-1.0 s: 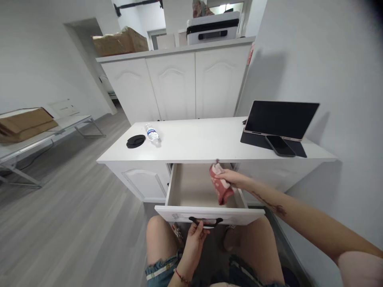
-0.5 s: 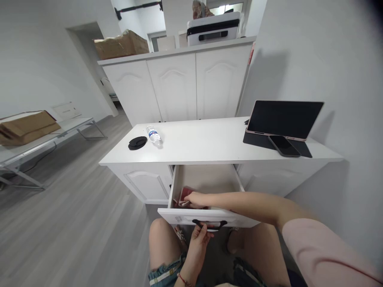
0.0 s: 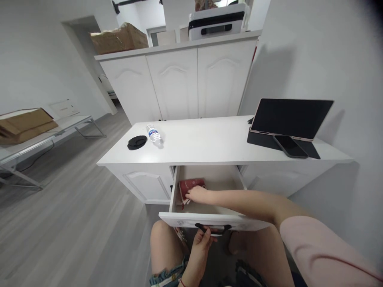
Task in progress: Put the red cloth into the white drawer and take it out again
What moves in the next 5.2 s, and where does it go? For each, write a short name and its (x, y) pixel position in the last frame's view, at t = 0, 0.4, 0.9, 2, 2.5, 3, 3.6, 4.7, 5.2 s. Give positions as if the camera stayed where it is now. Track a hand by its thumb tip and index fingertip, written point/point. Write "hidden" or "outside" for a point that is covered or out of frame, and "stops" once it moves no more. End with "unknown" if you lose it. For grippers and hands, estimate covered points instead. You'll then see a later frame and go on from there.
red and white cloth: (190, 188) (192, 173) (210, 171) (219, 197) (208, 187) (199, 178) (209, 178) (221, 189) (184, 190)
white drawer with black handle: (213, 218) (212, 219) (213, 219) (213, 219) (212, 219) (213, 219) (213, 216) (213, 195) (213, 197)
left hand: (209, 229)/(209, 230) (210, 229)/(209, 232) (208, 229)/(210, 231) (209, 230)/(210, 230) (208, 229)/(210, 231) (209, 229)/(210, 233) (209, 224)/(210, 229) (206, 207)/(207, 207) unknown
right hand: (191, 197)/(190, 198) (194, 182)/(189, 181) (211, 176)/(206, 175) (227, 213)/(226, 213) unknown

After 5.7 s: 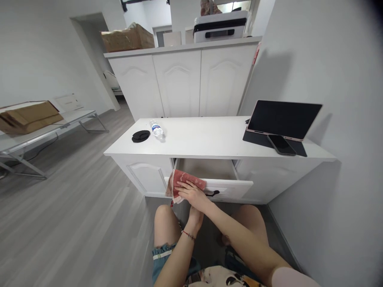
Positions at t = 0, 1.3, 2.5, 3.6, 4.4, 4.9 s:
red and white cloth: (184, 183) (234, 188) (219, 202) (183, 190) (219, 193) (244, 196)
left hand: (198, 188)/(201, 186) (203, 198)/(200, 199) (199, 202)/(199, 198) (181, 215)/(180, 218) (197, 200)/(194, 200) (204, 192)/(202, 193)
right hand: (181, 196)/(177, 195) (231, 200)/(223, 195) (219, 199)/(221, 197) (195, 194)/(194, 187) (230, 201)/(228, 189) (253, 203)/(255, 197)

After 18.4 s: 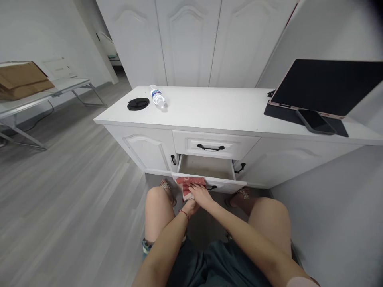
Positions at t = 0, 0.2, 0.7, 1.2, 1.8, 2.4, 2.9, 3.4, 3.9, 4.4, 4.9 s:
red and white cloth: (190, 185) (197, 186) (214, 188) (229, 190) (226, 191) (209, 193) (184, 190) (182, 185) (201, 186) (220, 189) (236, 190)
right hand: (192, 192)/(187, 189) (198, 193)/(194, 189) (221, 198)/(213, 191) (232, 200)/(229, 191) (219, 194)/(219, 191) (205, 192)/(205, 192) (187, 188)/(188, 188) (191, 186)/(190, 183) (209, 190)/(208, 184) (229, 191)/(228, 185) (248, 189)/(247, 185)

